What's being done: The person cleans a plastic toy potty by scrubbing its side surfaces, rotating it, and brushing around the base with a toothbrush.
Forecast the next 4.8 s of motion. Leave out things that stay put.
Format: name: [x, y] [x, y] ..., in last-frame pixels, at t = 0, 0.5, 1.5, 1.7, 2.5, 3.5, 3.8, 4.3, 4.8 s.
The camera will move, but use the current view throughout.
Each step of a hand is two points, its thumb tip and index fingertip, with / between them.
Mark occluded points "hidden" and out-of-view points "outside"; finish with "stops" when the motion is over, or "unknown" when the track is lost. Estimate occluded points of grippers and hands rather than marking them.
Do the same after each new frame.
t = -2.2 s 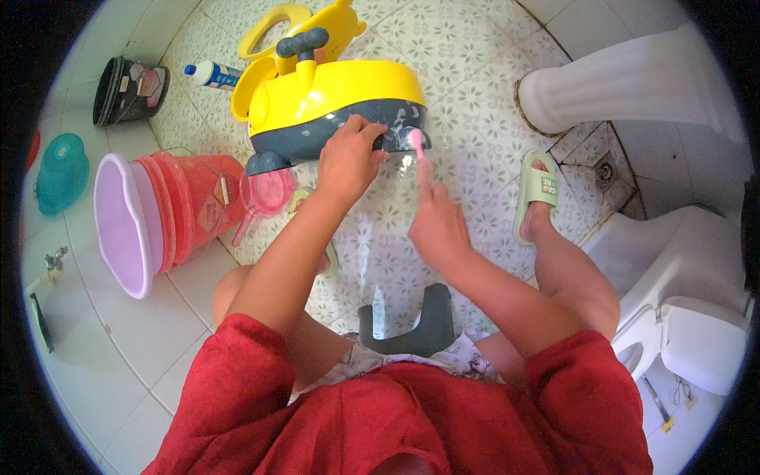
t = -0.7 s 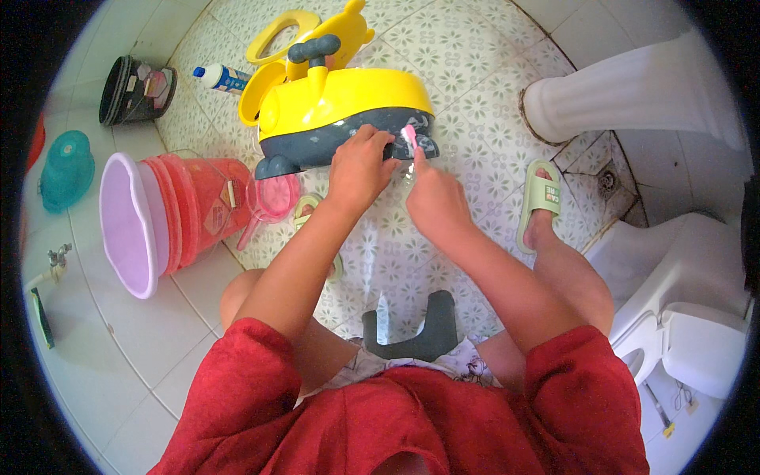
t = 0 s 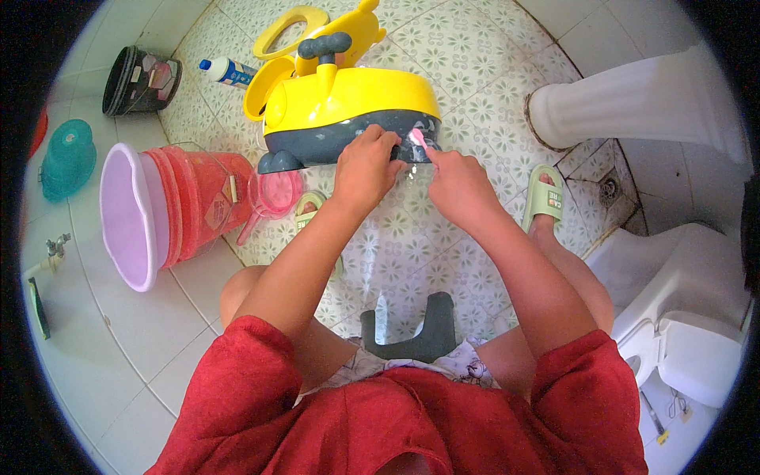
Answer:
pink toothbrush: [427, 148] [445, 143] [420, 139] [423, 137] [414, 132] [419, 128] [428, 130] [410, 133] [442, 128]
right hand: [438, 174]/[437, 159] [436, 175]/[443, 150] [421, 177]/[427, 141] [418, 179]/[425, 142] [412, 175]/[427, 134] [411, 172]/[425, 131] [415, 172]/[431, 132] [406, 175]/[423, 136] [426, 164]/[440, 127]

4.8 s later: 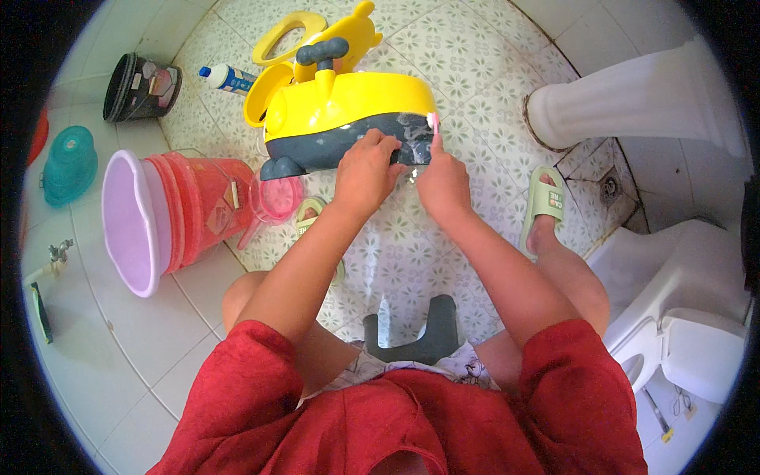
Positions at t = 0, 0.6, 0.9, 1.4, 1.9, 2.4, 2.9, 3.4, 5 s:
yellow and grey toy potty: [350, 118] [346, 120] [348, 118] [342, 121] [350, 117] [348, 119] [347, 121] [348, 122] [383, 138]
pink toothbrush: [436, 132] [408, 136] [430, 138] [407, 155] [433, 144] [437, 143] [443, 153] [459, 154] [420, 145]
left hand: [397, 165]/[394, 145] [393, 166]/[390, 146] [395, 166]/[392, 146] [393, 168]/[389, 147] [399, 165]/[394, 144] [398, 167]/[394, 144] [409, 168]/[421, 136] [396, 165]/[414, 142] [360, 170]/[355, 136]
right hand: [421, 168]/[433, 131] [406, 179]/[421, 141] [418, 173]/[431, 142] [406, 194]/[423, 153] [425, 184]/[433, 146] [430, 171]/[441, 142] [448, 169]/[442, 159] [464, 171]/[457, 159] [441, 151]/[427, 137]

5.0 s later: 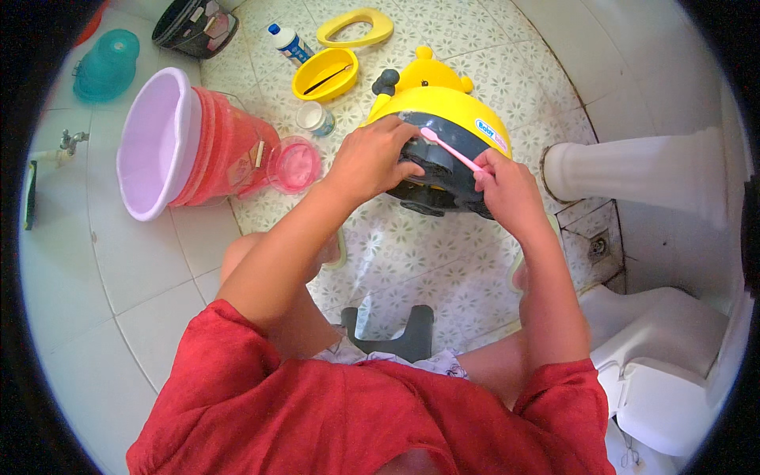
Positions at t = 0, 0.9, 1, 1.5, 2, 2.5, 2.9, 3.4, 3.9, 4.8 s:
yellow and grey toy potty: [437, 142] [426, 126] [425, 126] [424, 129] [424, 131] stops
pink toothbrush: [463, 158] [464, 151] [471, 154] [468, 153] [462, 150] [465, 154] [477, 154] [490, 149] [491, 153] [498, 147]
left hand: [408, 163]/[414, 133] [414, 159]/[415, 151] [411, 163]/[412, 150] [415, 160]/[407, 150] [414, 159]/[410, 149] [422, 159]/[431, 129] [426, 164]/[437, 134] [423, 156]/[425, 135] [426, 165]/[425, 146] [428, 164]/[426, 147]
right hand: [480, 168]/[470, 154] [492, 157]/[499, 162] [495, 159]/[500, 161] [489, 158]/[492, 160] [477, 149]/[489, 166] [474, 156]/[481, 164] [483, 152]/[491, 156] [485, 142]/[496, 150] [487, 147]/[496, 148] [490, 144]/[501, 145]

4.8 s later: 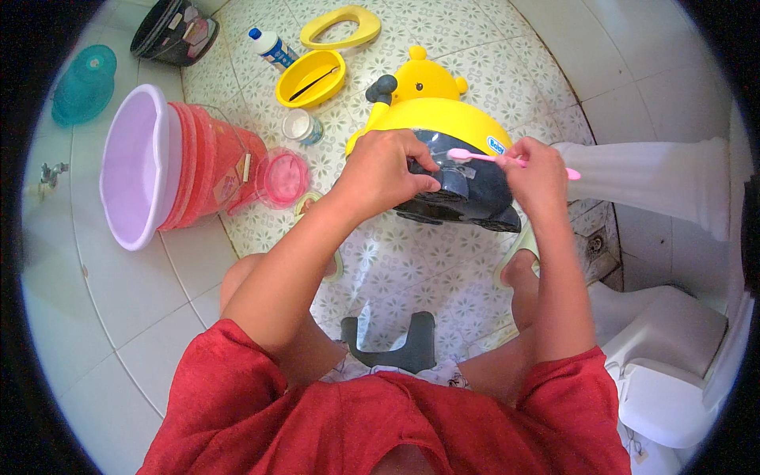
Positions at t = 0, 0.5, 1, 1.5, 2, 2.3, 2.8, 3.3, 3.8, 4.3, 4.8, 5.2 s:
pink toothbrush: [502, 160] [490, 160] [483, 161] [484, 158] [484, 147] [496, 152] [508, 157] [496, 151] [471, 145] [483, 145] [504, 152] [511, 156]
left hand: [430, 184]/[428, 165] [430, 182]/[427, 164] [436, 187]/[435, 169] [436, 186]/[436, 168] [437, 187]/[440, 175] [435, 185]/[433, 175] [432, 184]/[438, 175] [436, 185]/[442, 176] [440, 184]/[445, 177] [438, 183]/[445, 173] [434, 182]/[439, 174] unknown
right hand: [494, 158]/[506, 159] [486, 156]/[501, 158] [477, 157]/[490, 159] [483, 153]/[496, 156] [480, 147]/[488, 151] [493, 148]/[504, 151] [503, 152]/[512, 155] [496, 148]/[507, 152] [472, 144]/[483, 144] [485, 145]/[497, 147] [499, 147]/[511, 152] [508, 151]/[519, 156]

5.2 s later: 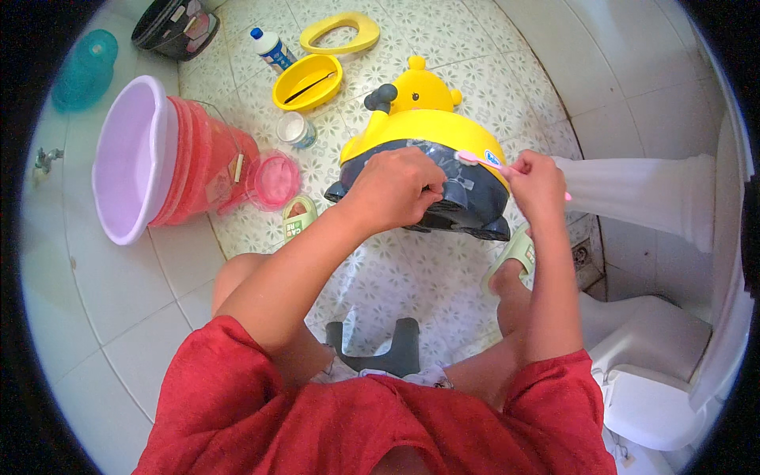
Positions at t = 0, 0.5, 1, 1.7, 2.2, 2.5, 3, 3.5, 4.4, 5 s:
pink toothbrush: [503, 170] [506, 171] [495, 166] [497, 170] [481, 181] [482, 184] [500, 172] [484, 182] [497, 167] [496, 165]
right hand: [501, 165]/[512, 170] [499, 167]/[510, 170] [493, 162]/[506, 170] [493, 171]/[507, 177] [491, 179]/[505, 186] [490, 182]/[499, 187] [499, 177]/[506, 184] [490, 181]/[502, 186] [496, 171]/[507, 176] [494, 168]/[505, 173]

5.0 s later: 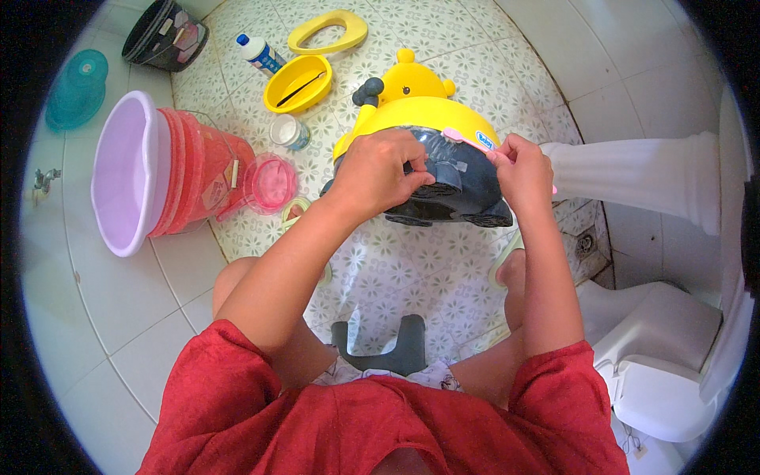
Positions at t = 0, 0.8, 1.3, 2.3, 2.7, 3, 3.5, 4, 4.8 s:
pink toothbrush: [487, 152] [487, 153] [468, 164] [462, 152] [471, 143] [461, 156] [482, 167] [475, 170] [480, 180]
left hand: [422, 176]/[414, 168] [423, 176]/[415, 168] [427, 177]/[417, 173] [416, 179]/[413, 175] [417, 180]/[414, 175] [415, 181]/[412, 175] [405, 181]/[404, 151] [403, 182]/[410, 149] [404, 185]/[412, 151]
right hand: [484, 155]/[497, 160] [484, 158]/[496, 162] [475, 165]/[487, 167] [463, 151]/[472, 154] [466, 148]/[478, 151] [462, 155]/[476, 156] [487, 167]/[497, 171] [483, 167]/[497, 174] [483, 177]/[498, 181]

